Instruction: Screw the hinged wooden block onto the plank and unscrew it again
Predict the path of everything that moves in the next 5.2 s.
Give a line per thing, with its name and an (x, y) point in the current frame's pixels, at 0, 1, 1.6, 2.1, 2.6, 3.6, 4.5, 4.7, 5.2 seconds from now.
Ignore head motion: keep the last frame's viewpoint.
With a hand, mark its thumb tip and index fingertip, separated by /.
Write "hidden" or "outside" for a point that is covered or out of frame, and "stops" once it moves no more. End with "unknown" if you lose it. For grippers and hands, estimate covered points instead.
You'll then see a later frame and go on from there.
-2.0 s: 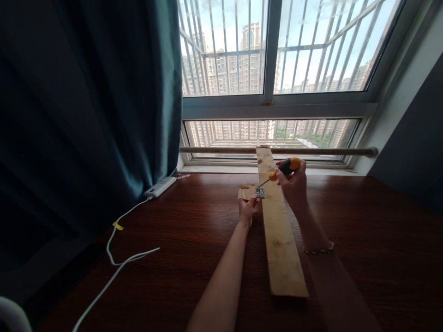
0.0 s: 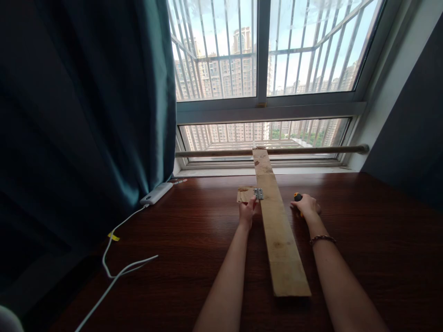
black and yellow screwdriver: (299, 201) (296, 213) stops
right hand: (292, 202)/(300, 199) (263, 188)/(266, 185) (255, 191)/(257, 190) stops

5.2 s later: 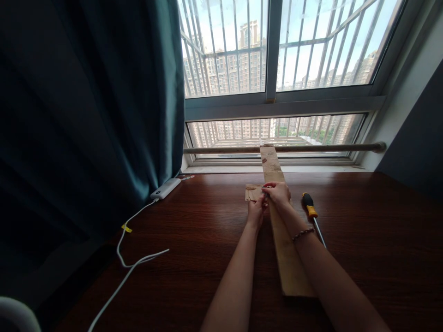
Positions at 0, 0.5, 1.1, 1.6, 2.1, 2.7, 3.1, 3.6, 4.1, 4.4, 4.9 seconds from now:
small wooden block: (254, 193) (254, 193) (254, 193) (254, 193) (253, 193) (254, 194) (254, 194) (254, 194) (227, 202) (208, 213) (201, 214)
bunch of small screws: hidden hidden hidden hidden hidden hidden hidden (285, 177) (257, 233) (256, 237) (255, 243)
left hand: (265, 194)/(265, 194) (266, 194)/(265, 192) (266, 195)/(265, 194) (266, 194)/(265, 194) (266, 195)/(265, 193) (266, 195)/(264, 193) (266, 195)/(265, 194) (260, 194)/(260, 197) (231, 205)/(221, 200) (208, 215)/(200, 212) (219, 210)/(217, 207)
right hand: (263, 188)/(265, 187) (264, 187)/(266, 186) (264, 187)/(266, 185) (264, 187)/(266, 186) (264, 187)/(265, 185) (264, 187)/(266, 186) (263, 187)/(264, 186) (285, 174)/(281, 178) (256, 227)/(260, 226) (248, 240)/(251, 241) (253, 247)/(257, 234)

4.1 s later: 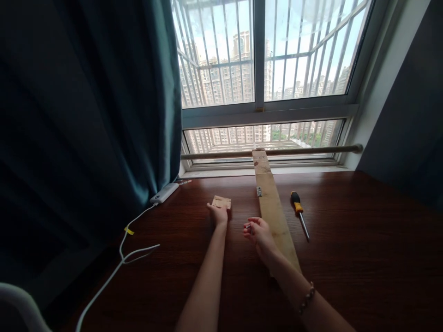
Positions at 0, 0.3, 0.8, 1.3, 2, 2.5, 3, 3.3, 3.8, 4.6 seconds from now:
small wooden block: (221, 202) (204, 212) (198, 212) stops
bunch of small screws: (247, 226) (247, 229) (246, 235) (250, 228) (252, 224) (246, 226) hidden hidden hidden (211, 208)
left hand: (226, 205)/(216, 201) (205, 215)/(198, 213) (215, 209)/(212, 206) (251, 227)/(254, 228) (250, 225)/(254, 223) (247, 225)/(247, 222) (213, 211)/(213, 210) (213, 208)/(212, 208) (213, 207)/(210, 204) (259, 189)/(261, 190)
right hand: (247, 221)/(250, 220) (239, 232)/(243, 234) (244, 238)/(248, 227) (251, 233)/(253, 219) (252, 227)/(255, 216) (245, 228)/(247, 213) (240, 234)/(242, 221) (243, 231)/(244, 220) (243, 229)/(244, 221) (287, 194)/(294, 194)

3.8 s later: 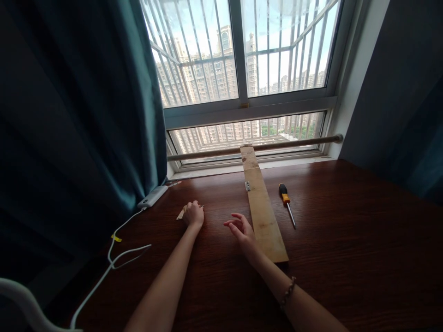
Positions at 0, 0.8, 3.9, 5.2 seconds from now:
black and yellow screwdriver: (286, 199) (284, 198) (258, 162) (259, 163)
left hand: (202, 206)/(200, 204) (247, 184)/(249, 185) unknown
right hand: (230, 224)/(232, 216) (274, 187)/(281, 187) (253, 163)/(257, 163) (255, 162)/(260, 166)

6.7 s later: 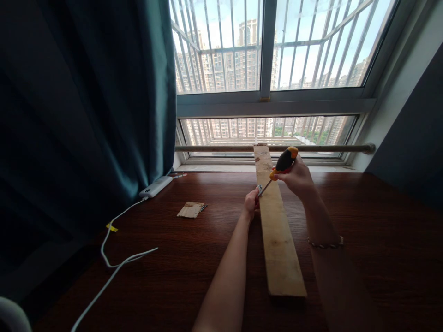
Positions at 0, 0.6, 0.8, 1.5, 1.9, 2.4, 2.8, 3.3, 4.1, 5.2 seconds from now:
black and yellow screwdriver: (279, 170) (280, 168) (280, 168) (280, 168) (280, 168) (273, 166) (273, 164) (276, 165) (276, 162) (294, 206)
right hand: (273, 173)/(283, 162) (275, 169)/(288, 160) (275, 169)/(288, 160) (276, 170)/(287, 159) (276, 171)/(287, 160) (268, 166)/(281, 157) (274, 168)/(280, 158) (274, 162)/(286, 153) (276, 163)/(284, 143) (287, 192)/(290, 188)

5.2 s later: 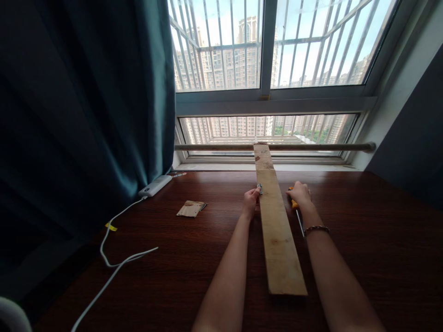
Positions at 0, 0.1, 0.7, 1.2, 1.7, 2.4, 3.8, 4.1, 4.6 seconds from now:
small metal hinge: (260, 189) (259, 189) (260, 190) (260, 190) (259, 189) (260, 190) (185, 206) (192, 209) (192, 212)
left hand: (261, 188)/(260, 196) (261, 188)/(260, 196) (260, 189)/(261, 194) (260, 189)/(261, 195) (260, 189)/(263, 192) (261, 189)/(262, 194) (184, 206)/(185, 208) (191, 207)/(189, 209) (188, 210)/(187, 211)
right hand: (287, 191)/(290, 186) (279, 180)/(280, 178) (262, 185)/(261, 185) (269, 173)/(270, 172) (261, 194)/(261, 193) (263, 190)/(262, 189) (295, 219)/(294, 221) stops

